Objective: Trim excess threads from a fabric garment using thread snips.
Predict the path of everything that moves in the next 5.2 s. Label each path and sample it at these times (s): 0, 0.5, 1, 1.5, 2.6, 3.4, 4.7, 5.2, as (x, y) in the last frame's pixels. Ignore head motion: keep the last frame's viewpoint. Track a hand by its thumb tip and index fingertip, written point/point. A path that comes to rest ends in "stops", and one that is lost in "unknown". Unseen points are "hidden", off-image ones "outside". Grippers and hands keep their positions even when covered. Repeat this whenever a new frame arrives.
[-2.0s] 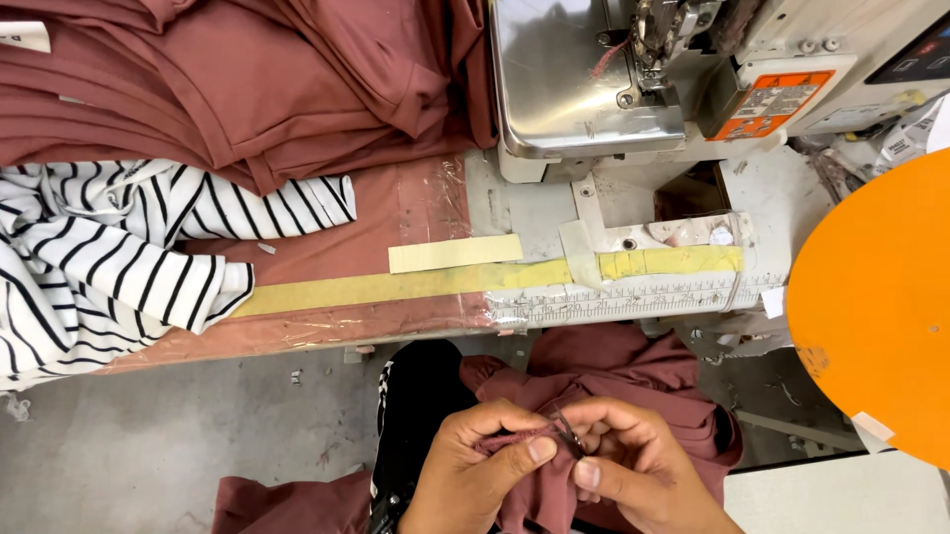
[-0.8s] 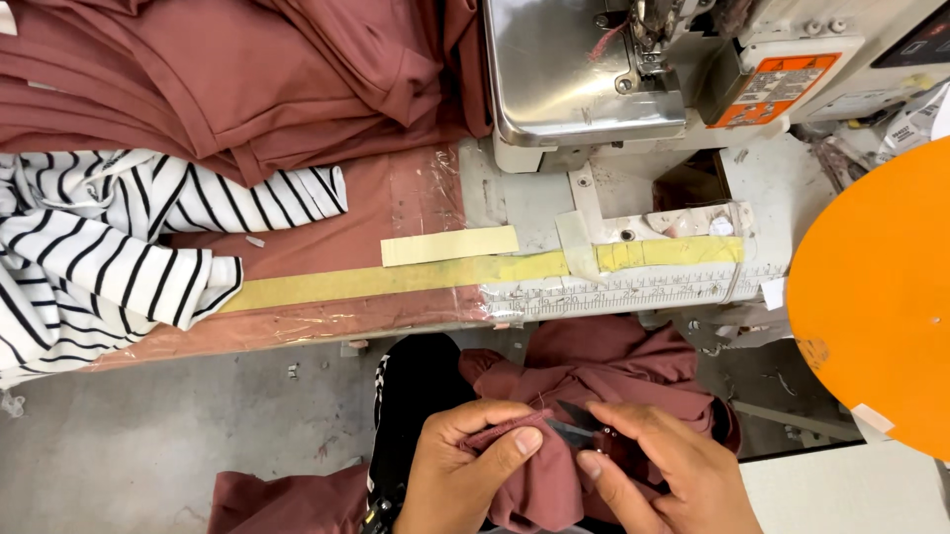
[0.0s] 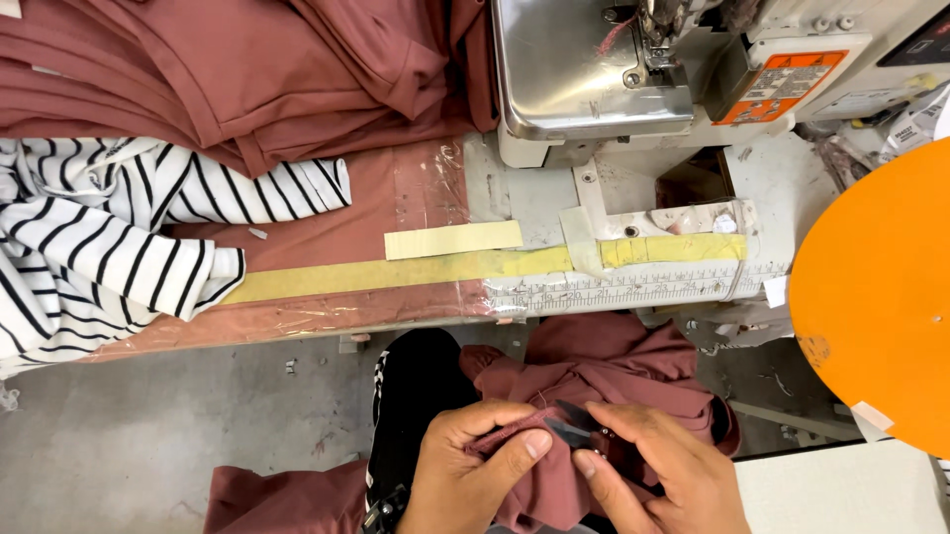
dark thread snips: (588, 432) (588, 435) (613, 424) (620, 445) (583, 426) (600, 416) (620, 459) (589, 445)
right hand: (582, 471)/(594, 414) (575, 464)/(591, 416) (594, 456)/(595, 402) (581, 417)/(576, 401) (585, 460)/(586, 402) (591, 443)/(584, 394) (569, 447)/(573, 422) (573, 458)/(571, 429)

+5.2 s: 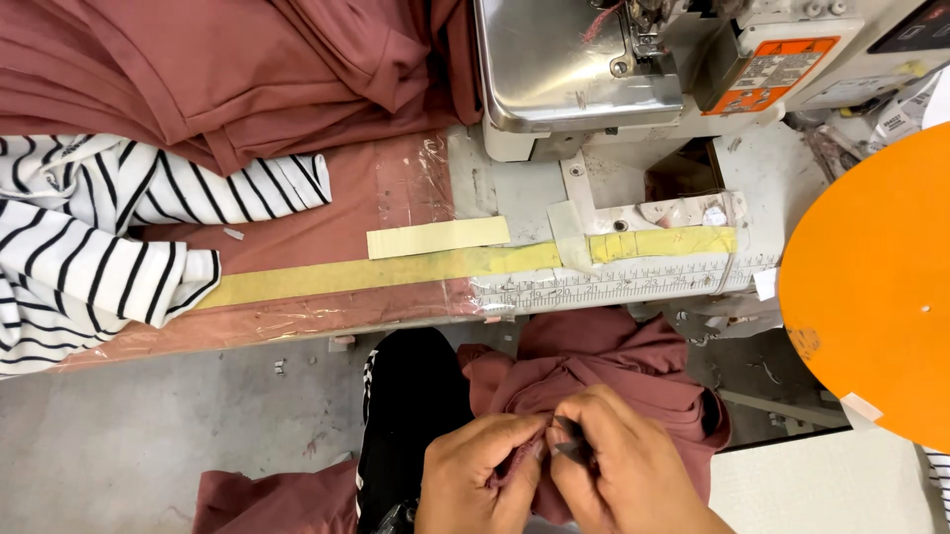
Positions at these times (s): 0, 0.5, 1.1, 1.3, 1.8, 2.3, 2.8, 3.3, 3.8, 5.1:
dark thread snips: (576, 444) (605, 412) (569, 427) (569, 424) (574, 428) (577, 429) (577, 431) (577, 431) (584, 424) (576, 427)
left hand: (535, 459)/(541, 426) (515, 439)/(527, 419) (519, 437)/(533, 413) (524, 440)/(533, 418) (526, 432)/(533, 412) (527, 437)/(534, 417) stops
right hand: (560, 457)/(558, 428) (576, 426)/(585, 378) (568, 457)/(572, 401) (564, 455)/(571, 400) (560, 451)/(555, 400) (562, 454)/(568, 404) (565, 458)/(572, 408) (563, 461)/(571, 412) (573, 454)/(570, 407) (573, 462)/(581, 410)

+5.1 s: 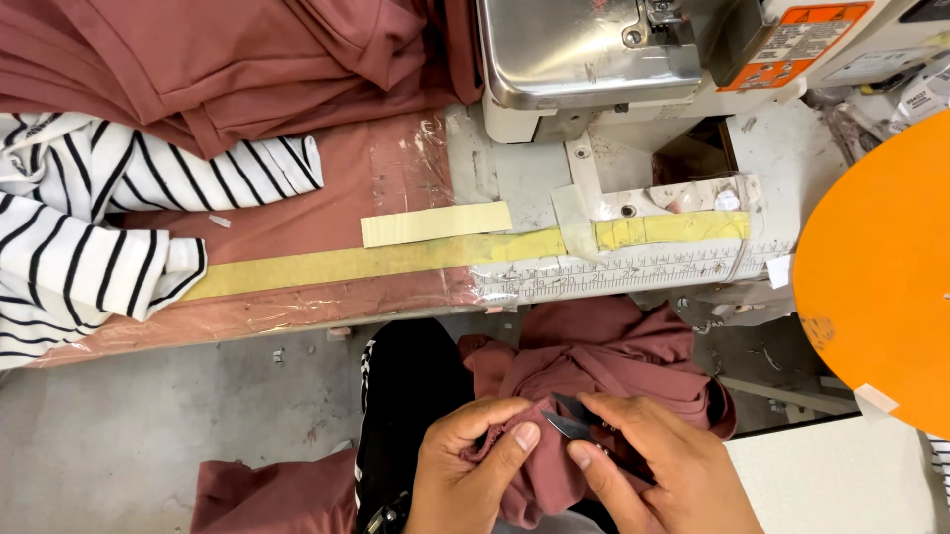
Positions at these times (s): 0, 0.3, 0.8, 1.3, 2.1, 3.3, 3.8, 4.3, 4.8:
dusty-pink fabric garment: (586, 395) (586, 395) (587, 400) (587, 400) (587, 401) (605, 364) (613, 378) (622, 395) (602, 436)
dark thread snips: (582, 424) (582, 425) (579, 436) (572, 434) (580, 432) hidden hidden hidden (698, 360)
left hand: (530, 438)/(535, 413) (532, 439)/(536, 414) (538, 453)/(548, 432) (535, 444)/(549, 431) (548, 448)/(555, 429) (562, 395)/(544, 400) unknown
right hand: (578, 461)/(586, 407) (579, 461)/(585, 408) (572, 467)/(576, 416) (575, 465)/(565, 425) (588, 459)/(575, 424) unknown

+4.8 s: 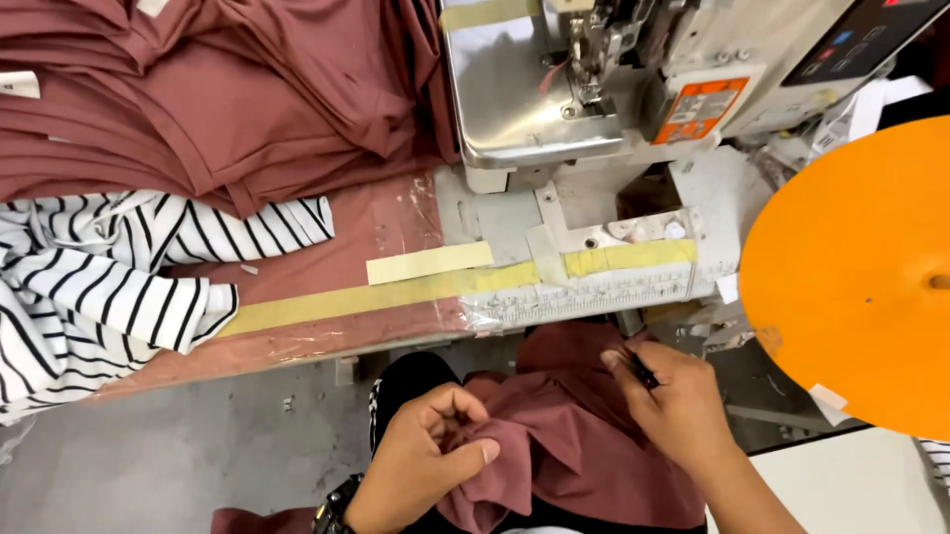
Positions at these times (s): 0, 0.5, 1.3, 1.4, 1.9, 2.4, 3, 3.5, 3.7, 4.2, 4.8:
dark thread snips: (638, 368) (572, 421) (588, 446) (584, 454) (557, 472) (559, 474) (555, 468) (549, 456) (568, 462) (558, 466) (549, 462)
left hand: (486, 458)/(484, 435) (483, 452)/(489, 446) (499, 478)/(510, 471) (503, 477)/(516, 468) (510, 480)/(517, 463) (507, 486)/(513, 466) (510, 482)/(522, 464) (511, 480)/(524, 461) (506, 474)/(520, 459) stops
right hand: (609, 375)/(612, 351) (545, 448)/(538, 446) (547, 467)/(550, 461) (545, 481)/(548, 427) (561, 504)/(553, 440) (560, 504)/(552, 440) (543, 499)/(535, 442) (550, 494)/(535, 443) (553, 493)/(545, 436) (555, 497)/(549, 438) (546, 494)/(530, 442)

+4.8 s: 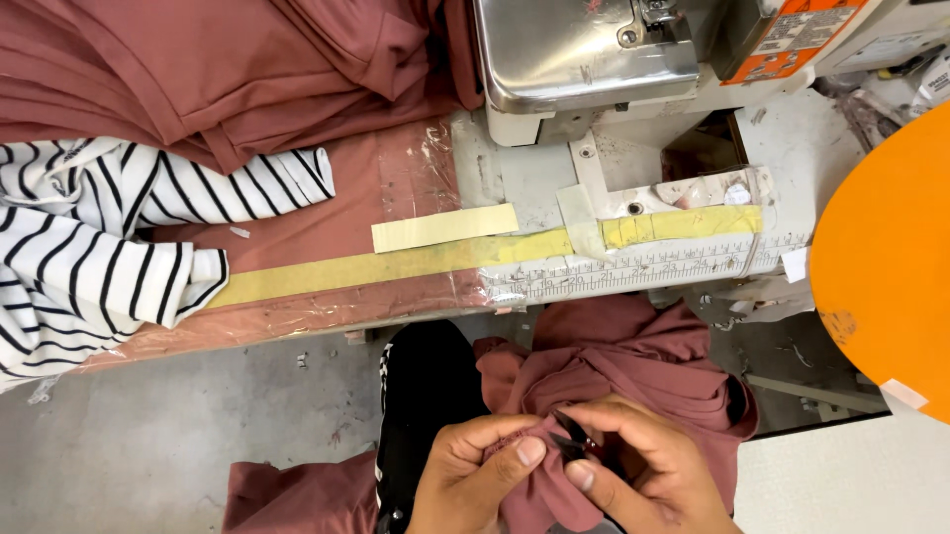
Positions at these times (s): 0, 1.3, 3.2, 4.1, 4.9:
dusty-pink fabric garment: (601, 400) (581, 410) (586, 425) (591, 476) (567, 470)
dark thread snips: (582, 444) (620, 463) (726, 483) (593, 454) (589, 411)
left hand: (533, 452)/(547, 429) (554, 446)/(561, 427) (538, 431)/(534, 409) (491, 518)/(488, 480) (467, 500)/(500, 412)
right hand: (577, 478)/(561, 420) (626, 468)/(580, 419) (669, 494)/(659, 494) (541, 486)/(554, 488) (572, 436)/(547, 377)

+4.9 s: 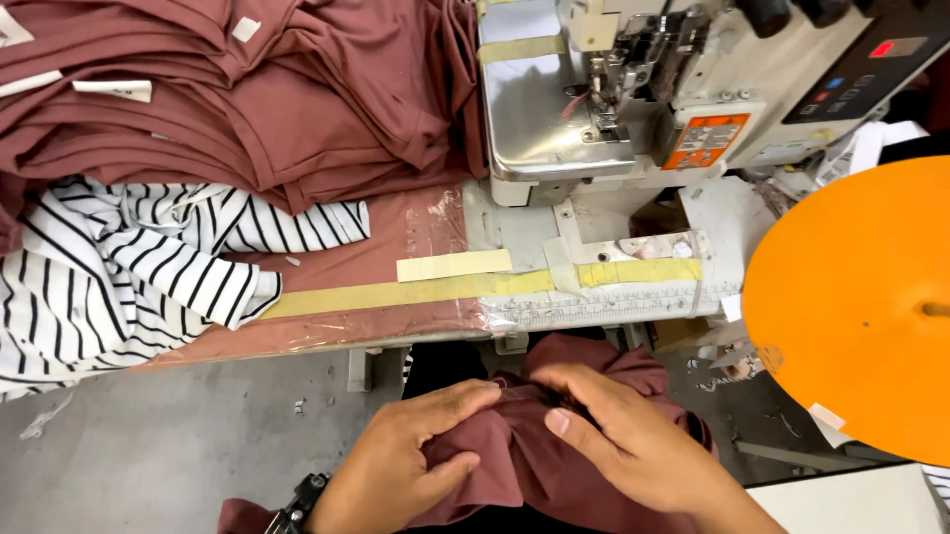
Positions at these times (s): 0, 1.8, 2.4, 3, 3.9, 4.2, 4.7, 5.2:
dusty-pink fabric garment: (549, 442) (567, 450) (565, 428) (569, 445) (576, 429) (575, 429) (565, 444) (565, 444)
dark thread snips: (567, 400) hidden (576, 454) (627, 410) (630, 423) (608, 423) (692, 397) (597, 399)
left hand: (469, 469)/(499, 394) (484, 507)/(484, 480) (542, 526)/(511, 439) (549, 487)/(529, 431) (561, 464)/(570, 384) (563, 468)/(577, 387) (284, 439)/(283, 433) (281, 436)/(280, 399)

